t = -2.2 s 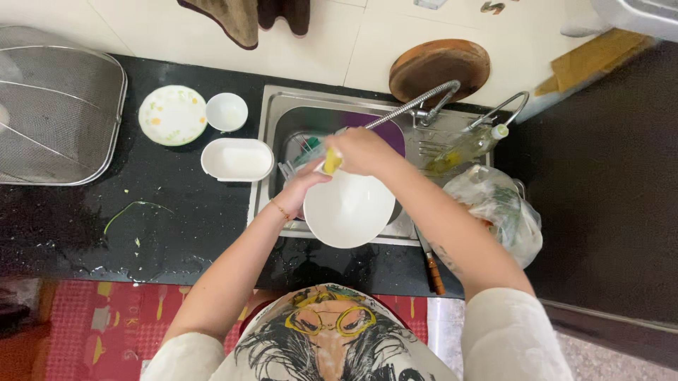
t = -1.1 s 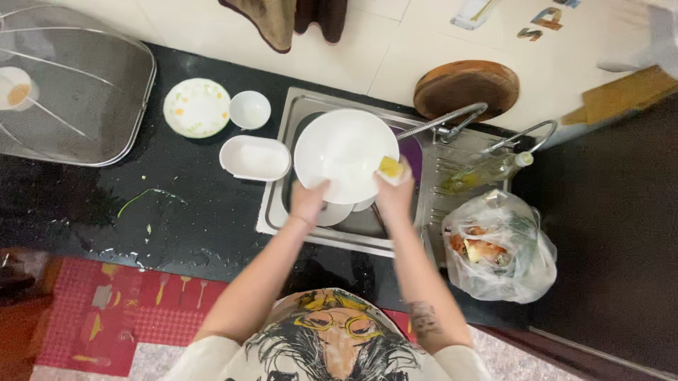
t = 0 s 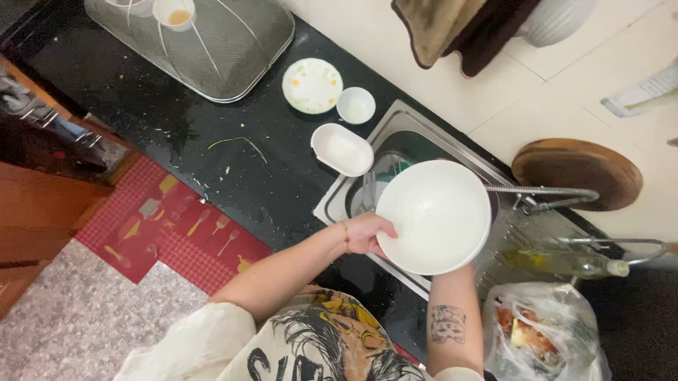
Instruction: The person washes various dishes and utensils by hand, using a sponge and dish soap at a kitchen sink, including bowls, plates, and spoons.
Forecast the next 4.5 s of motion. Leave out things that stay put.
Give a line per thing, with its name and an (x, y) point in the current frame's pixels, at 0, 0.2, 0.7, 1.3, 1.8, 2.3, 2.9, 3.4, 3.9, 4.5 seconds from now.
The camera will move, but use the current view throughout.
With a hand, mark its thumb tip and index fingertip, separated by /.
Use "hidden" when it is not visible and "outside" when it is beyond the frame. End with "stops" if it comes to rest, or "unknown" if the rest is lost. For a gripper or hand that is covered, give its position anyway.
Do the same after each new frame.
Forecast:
large white bowl: (433, 217) (432, 192) (310, 165) (262, 149) (268, 141) (273, 130) stops
white plate with pink flowers: (379, 223) (379, 223) (379, 223) (385, 220) (389, 203) (418, 242) (396, 234) (419, 193) (414, 208) (415, 160)
yellow-green sponge: hidden hidden (398, 220) (391, 244) (391, 231) (449, 266) (413, 222) (393, 184) (447, 159) (472, 186)
left hand: (401, 236)/(402, 231) (399, 216)/(394, 211) (291, 185)/(283, 184) (251, 167)/(243, 172) (251, 148)/(245, 161) (362, 199)/(359, 198) (385, 210)/(387, 213) (399, 171)/(394, 170) (411, 185)/(411, 179) (398, 180)/(391, 185)
right hand: (474, 189)/(464, 176) (413, 192)/(407, 183) (398, 208)/(396, 210) (391, 231)/(397, 243) (392, 214)/(408, 216) (448, 246)/(464, 238) (409, 227)/(423, 220) (384, 202)/(399, 178) (443, 179)/(442, 162) (447, 184)/(464, 184)

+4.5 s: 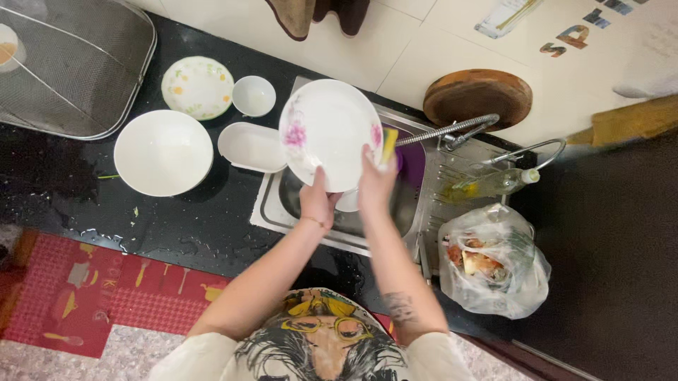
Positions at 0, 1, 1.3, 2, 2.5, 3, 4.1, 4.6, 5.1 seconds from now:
white plate with pink flowers: (331, 135) (270, 138) (171, 159) (162, 164) (157, 156) stops
medium white bowl: (345, 172) (345, 172) (345, 172) (346, 173) (372, 174) (373, 197) (362, 169) (368, 176) (368, 148)
yellow-green sponge: (389, 145) (373, 192) (384, 212) (364, 218) (378, 199) (399, 172) (395, 152) (410, 143) (412, 181)
left hand: (318, 163)/(316, 169) (228, 151)/(234, 160) (138, 176)/(141, 184) (122, 184)/(119, 194) (328, 205)/(324, 178) (351, 197)/(352, 187) (344, 163)/(345, 146) (347, 167)/(344, 153) (351, 163)/(343, 163)
right hand: (365, 151)/(382, 145) (381, 185)/(375, 184) (380, 203)/(397, 202) (367, 194)/(376, 202) (406, 191)/(407, 194) (388, 190)/(392, 181) (387, 188)/(389, 178) (378, 161)/(388, 141) (381, 171)/(398, 172)

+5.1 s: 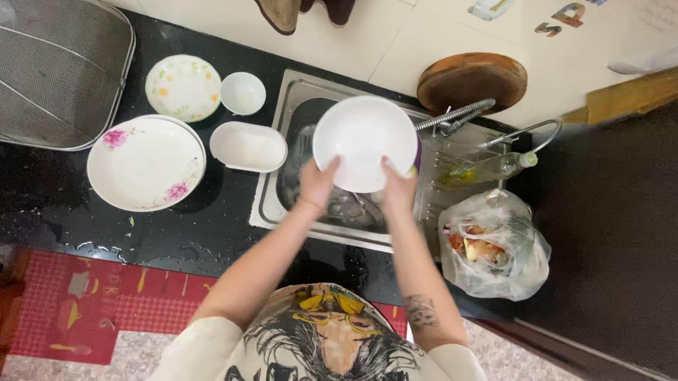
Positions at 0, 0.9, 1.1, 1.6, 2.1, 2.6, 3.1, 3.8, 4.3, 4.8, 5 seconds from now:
medium white bowl: (364, 144) (367, 149) (364, 156) (356, 127) (360, 168) (357, 152) (357, 180) (343, 160) (288, 171) (154, 173) (158, 179)
yellow-green sponge: (409, 173) (382, 175) (404, 138) (383, 157) (384, 142) (364, 187) (386, 155) (313, 177) (345, 184) (375, 206) (375, 197)
left hand: (346, 158)/(338, 158) (337, 173)/(332, 142) (331, 168)/(344, 135) (333, 160)/(316, 130) (345, 149)/(368, 135) (335, 171)/(329, 162) (338, 177)/(341, 160) (310, 154)/(311, 144) (255, 163)/(256, 143) (123, 187)/(115, 173) (121, 191)/(120, 185)
right hand: (377, 164)/(394, 164) (376, 168)/(382, 165) (388, 145)/(400, 136) (368, 156)/(380, 146) (384, 148)/(383, 132) (360, 176)/(372, 175) (361, 164)/(393, 138) (306, 205)/(323, 179) (358, 206)/(343, 189) (373, 195)/(385, 196) (365, 180)/(378, 183)

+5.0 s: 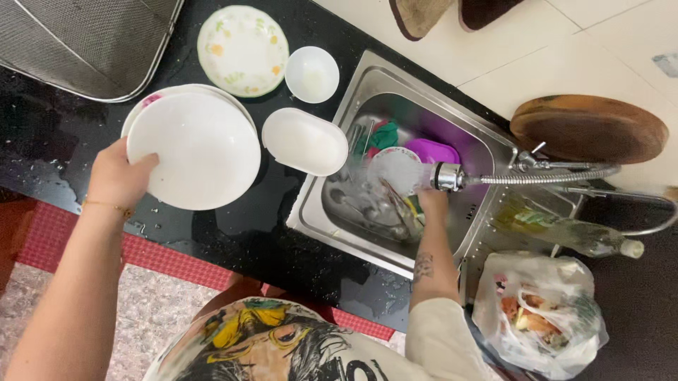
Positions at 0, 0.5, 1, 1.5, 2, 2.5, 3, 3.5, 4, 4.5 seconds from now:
small floral-rimmed dish: (396, 171) (379, 171) (392, 191) (389, 157) (408, 175) (424, 211) (420, 223) (430, 200) (456, 188) (378, 202)
yellow-green sponge: (416, 208) (394, 200) (419, 225) (393, 205) (422, 229) (447, 204) (455, 210) (463, 216) (460, 231) (414, 233)
left hand: (154, 162)/(152, 150) (156, 160)/(136, 150) (333, 197)/(327, 181) (370, 168)/(373, 148) (416, 178)/(421, 173) (417, 189)/(407, 194) (394, 204)/(388, 206) (407, 191)/(396, 180) (433, 202)/(428, 210) (361, 211)/(357, 227)
right hand: (411, 189)/(423, 192) (397, 183)/(404, 170) (407, 204)/(413, 189) (402, 183)/(399, 190) (428, 227)/(434, 223) (433, 209)/(452, 198) (386, 249)/(395, 227) (433, 206)/(450, 201) (447, 203)/(458, 201) (395, 223)/(408, 213)

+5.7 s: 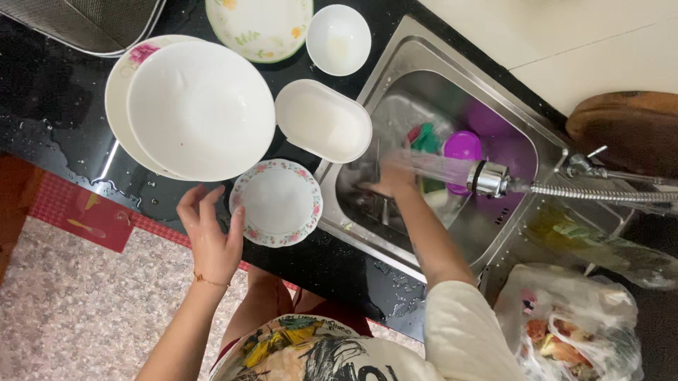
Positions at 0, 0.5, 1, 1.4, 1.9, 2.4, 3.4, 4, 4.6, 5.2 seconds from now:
bunch of chopsticks and spoons: (373, 197) (407, 208) (409, 168) (430, 166) (402, 167) (409, 139) (404, 124) (397, 126) (414, 131) (402, 128)
left hand: (241, 213)/(222, 195) (261, 214)/(254, 197) (299, 221)/(301, 208) (402, 190)/(389, 178) (423, 172)/(413, 171) (427, 136)/(417, 159) (419, 140)/(407, 159) (412, 141)/(403, 162) (423, 147)/(419, 165) (414, 144)/(410, 159)
right hand: (351, 191)/(376, 155) (412, 225)/(412, 226) (402, 158)/(397, 176) (425, 149)/(422, 153) (392, 189)/(397, 182) (405, 203)/(403, 197) (369, 167)/(365, 163) (415, 152)/(411, 143) (398, 184)/(397, 185) (389, 145)/(392, 138)

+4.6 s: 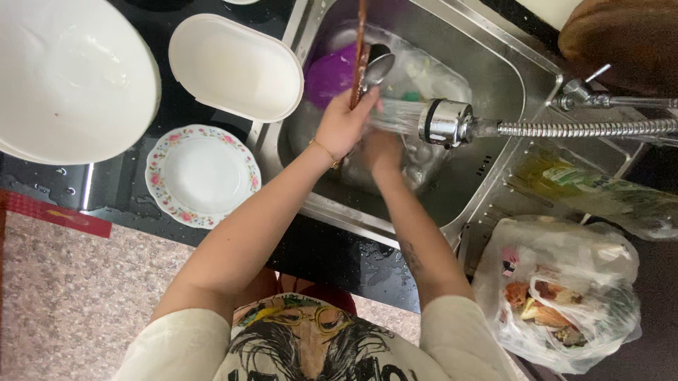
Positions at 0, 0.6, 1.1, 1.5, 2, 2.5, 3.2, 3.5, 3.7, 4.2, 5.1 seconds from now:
yellow-green sponge: hidden (422, 99) (422, 99) (422, 99) (422, 99) (401, 164) (410, 178) (379, 172) (425, 182) (425, 194) (323, 133)
bunch of chopsticks and spoons: (366, 74) (351, 73) (366, 76) (361, 79) (384, 91) (383, 161) (404, 191) (416, 167) (424, 186) (412, 177) (302, 95)
left hand: (378, 94)/(377, 117) (367, 91)/(366, 111) (390, 80)/(393, 103) (384, 80)/(390, 92) (391, 128)/(386, 149) (377, 179)/(371, 186) (403, 207)/(394, 216) (398, 216)/(389, 196) (394, 215)/(381, 197) (384, 207)/(380, 179) (314, 106)/(329, 85)
right hand: (368, 141)/(369, 141) (349, 96)/(351, 87) (398, 142)/(392, 143) (410, 146)/(395, 145) (402, 139)/(395, 137) (426, 152)/(413, 146) (452, 148)/(416, 163) (407, 155)/(386, 159) (420, 156)/(410, 169) (390, 194)/(405, 193) (335, 152)/(350, 138)

